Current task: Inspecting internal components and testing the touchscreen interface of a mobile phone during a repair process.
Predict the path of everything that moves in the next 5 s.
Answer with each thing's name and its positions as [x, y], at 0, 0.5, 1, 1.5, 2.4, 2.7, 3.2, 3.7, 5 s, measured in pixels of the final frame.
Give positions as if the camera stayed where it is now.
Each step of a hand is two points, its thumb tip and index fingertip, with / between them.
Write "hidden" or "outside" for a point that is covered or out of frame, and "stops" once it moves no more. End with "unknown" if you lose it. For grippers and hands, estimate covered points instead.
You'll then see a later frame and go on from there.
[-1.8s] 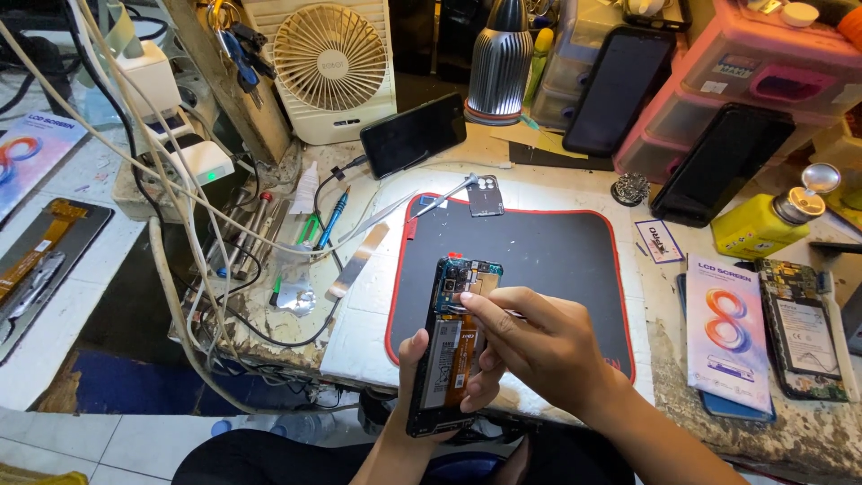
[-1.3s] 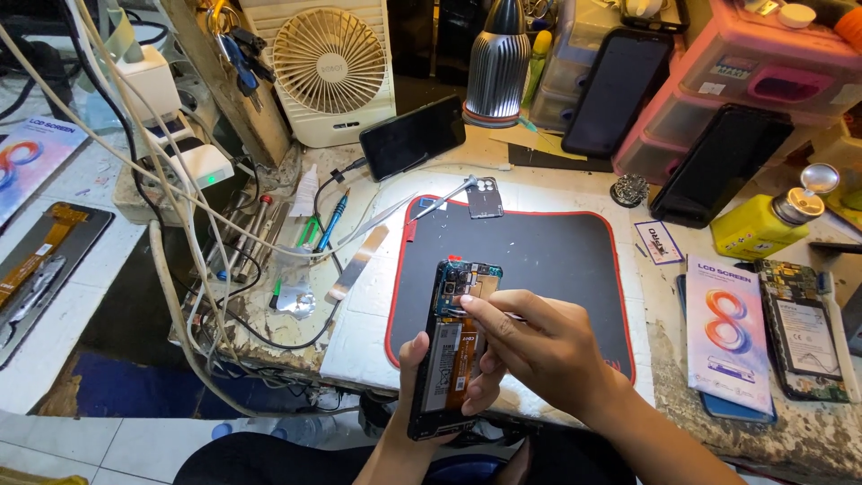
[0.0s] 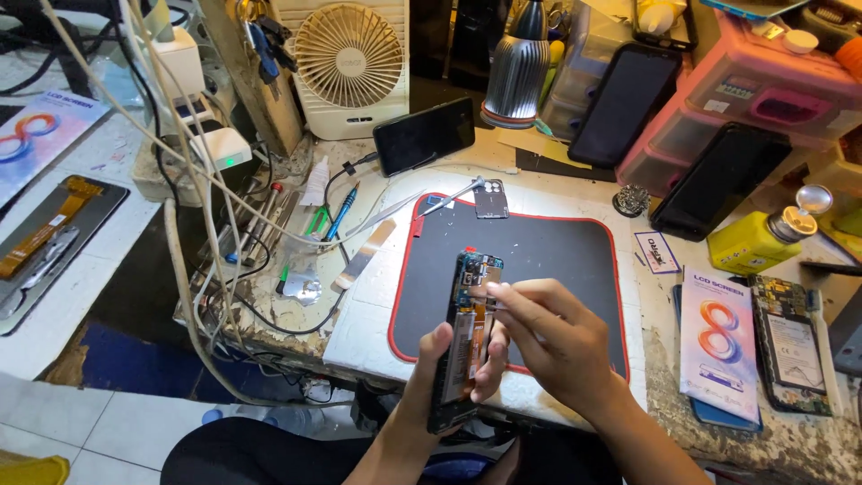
smartphone with back cover removed: [465, 342] [520, 307] [486, 337] [466, 340] [467, 339] [465, 337] [464, 335] [464, 289] [461, 282]
left hand: [446, 323]/[498, 356] [565, 322]/[475, 253] [459, 315]/[544, 302] [435, 316]/[499, 335] [434, 316]/[498, 343] [433, 315]/[496, 344] [433, 311]/[496, 339] [438, 257]/[497, 281] [433, 253]/[493, 267]
right hand: [505, 309]/[496, 292] [561, 335]/[539, 344] [564, 339]/[555, 302] [504, 317]/[493, 312] [493, 314]/[482, 305] [492, 314]/[482, 302] [493, 308]/[483, 297] [491, 257]/[483, 243] [488, 251]/[481, 236]

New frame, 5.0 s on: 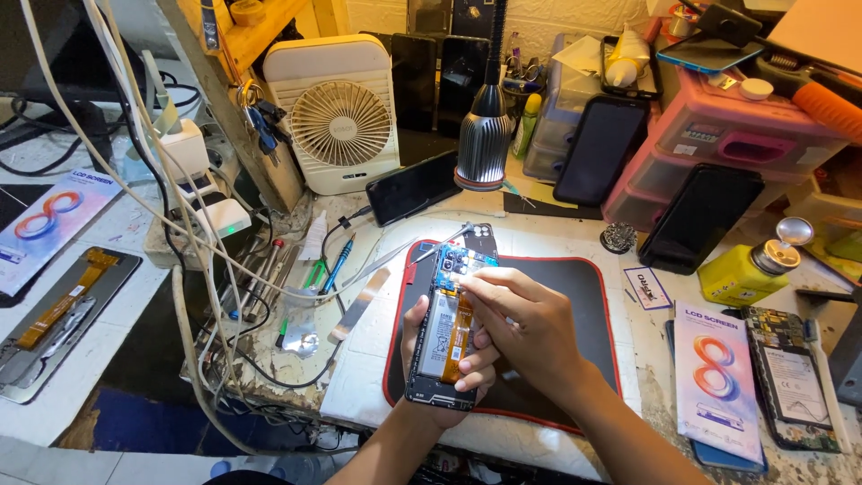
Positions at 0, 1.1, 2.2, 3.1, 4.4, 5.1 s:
smartphone with back cover removed: [448, 327] [450, 327] [494, 315] [519, 327] [444, 374] [458, 336]
metal tweezers: hidden hidden [554, 258] [579, 279] [609, 327] [627, 357]
left hand: [422, 300]/[478, 313] [425, 300]/[480, 317] [531, 328]/[454, 272] [490, 328]/[494, 271] [425, 392]/[475, 360] [417, 339]/[432, 307]
right hand: [471, 298]/[462, 284] [471, 297]/[462, 284] [542, 274]/[538, 269] [557, 300]/[550, 289] [623, 345]/[618, 334] [510, 371]/[490, 357]

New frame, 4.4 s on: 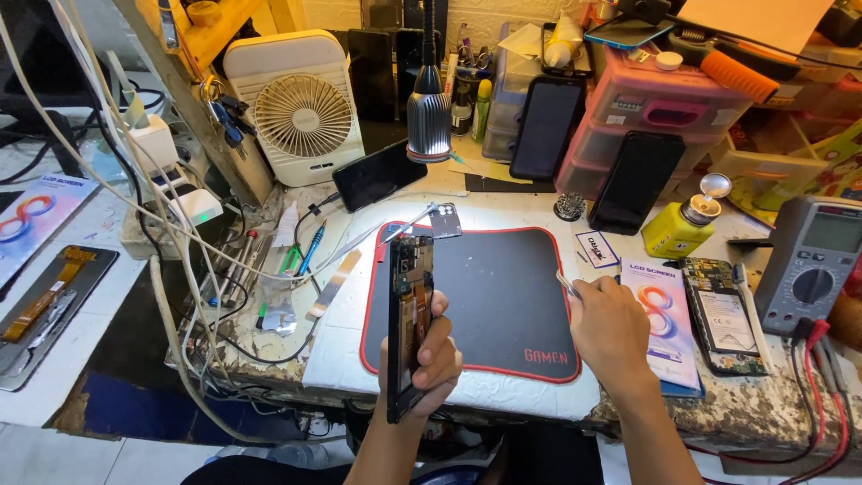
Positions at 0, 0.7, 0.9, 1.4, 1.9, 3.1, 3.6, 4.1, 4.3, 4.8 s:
smartphone with back cover removed: [409, 326] [423, 296] [429, 292] [408, 297] [365, 277] [359, 296] [364, 294] [372, 295] stops
metal tweezers: [567, 287] [574, 303] stops
left hand: [392, 341]/[437, 312] [384, 300]/[400, 275] [375, 289]/[418, 273] [356, 279]/[429, 275] [318, 252]/[384, 245] [312, 284]/[378, 263] [320, 284]/[389, 265] [331, 284]/[379, 268] [333, 285]/[394, 272] [333, 289]/[395, 273]
right hand: [579, 301]/[575, 293] [469, 320]/[452, 312] [474, 309]/[456, 300] [451, 307]/[441, 298] [465, 229]/[447, 241] [443, 307]/[422, 279] [424, 378]/[389, 335] [411, 372]/[375, 337] [410, 389]/[379, 340] [408, 354]/[379, 311]

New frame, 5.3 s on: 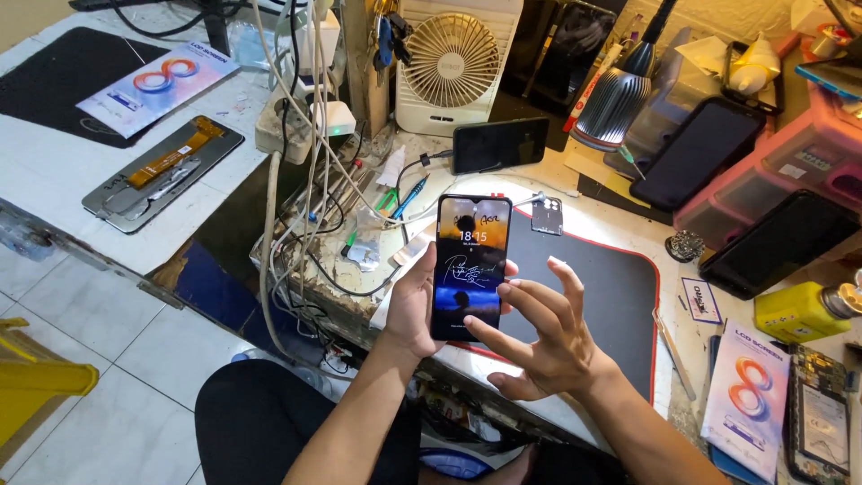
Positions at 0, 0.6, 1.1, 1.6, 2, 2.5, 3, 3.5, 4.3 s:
smartphone with back cover removed: [470, 268] [470, 272] [475, 279] [473, 281] [476, 279] [474, 278] [472, 277] [477, 284] [482, 289]
left hand: [432, 243]/[499, 250] [434, 248]/[503, 257] [437, 251]/[506, 259] [435, 250]/[506, 257] [439, 250]/[510, 258] [436, 248]/[507, 261] [433, 248]/[504, 257] [448, 256]/[497, 259] [453, 259]/[500, 261]
right hand: [491, 381]/[472, 326] [492, 382]/[472, 330] [504, 374]/[483, 326] [517, 360]/[499, 319] [562, 299]/[542, 271] [541, 296]/[532, 278] [544, 292]/[533, 270] [546, 282]/[537, 237] [555, 271]/[535, 226]

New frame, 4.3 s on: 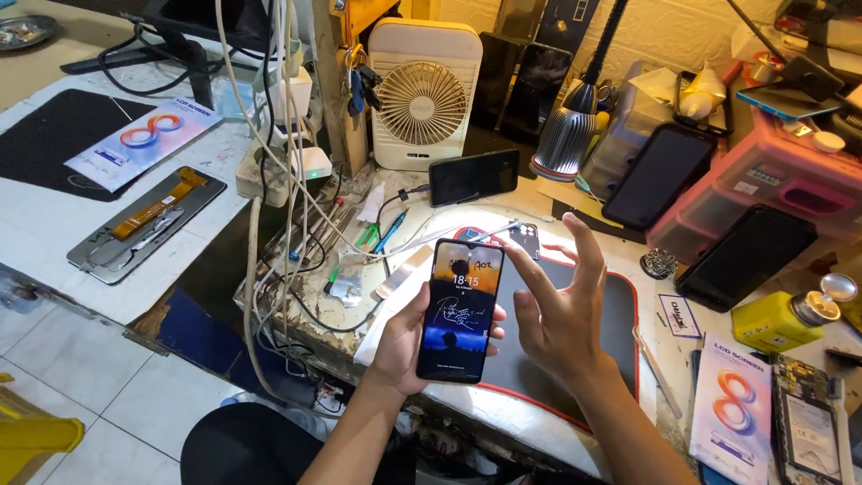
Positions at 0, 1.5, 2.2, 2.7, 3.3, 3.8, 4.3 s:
smartphone with back cover removed: [461, 311] [434, 294] [522, 412] [539, 419] [536, 420] [477, 334] [452, 316]
left hand: [431, 284]/[477, 283] [392, 276]/[448, 271] [481, 371]/[554, 393] [497, 388]/[580, 425] [497, 384]/[579, 429] [440, 304]/[501, 322] [417, 288]/[486, 297]
right hand: [526, 290]/[505, 247] [450, 381]/[471, 277] [534, 423]/[545, 387] [596, 348]/[561, 356] [590, 342]/[544, 347] [492, 449]/[470, 389] [568, 414]/[545, 344]

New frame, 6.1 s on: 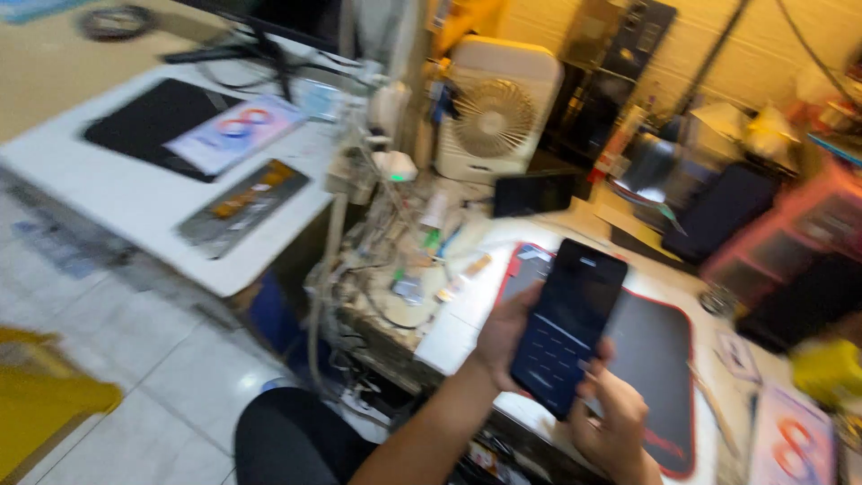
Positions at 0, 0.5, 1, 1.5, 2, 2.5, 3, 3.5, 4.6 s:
smartphone with back cover removed: [568, 327] [597, 320] [597, 327] [570, 293] [575, 301] [577, 305] [577, 307] stops
left hand: [537, 282]/[599, 334] [569, 278]/[618, 319] [567, 283]/[615, 325] [536, 265]/[602, 274] [544, 275]/[607, 277] [546, 278]/[613, 287] [544, 277]/[614, 290] [546, 288]/[602, 295] [545, 285]/[614, 300]

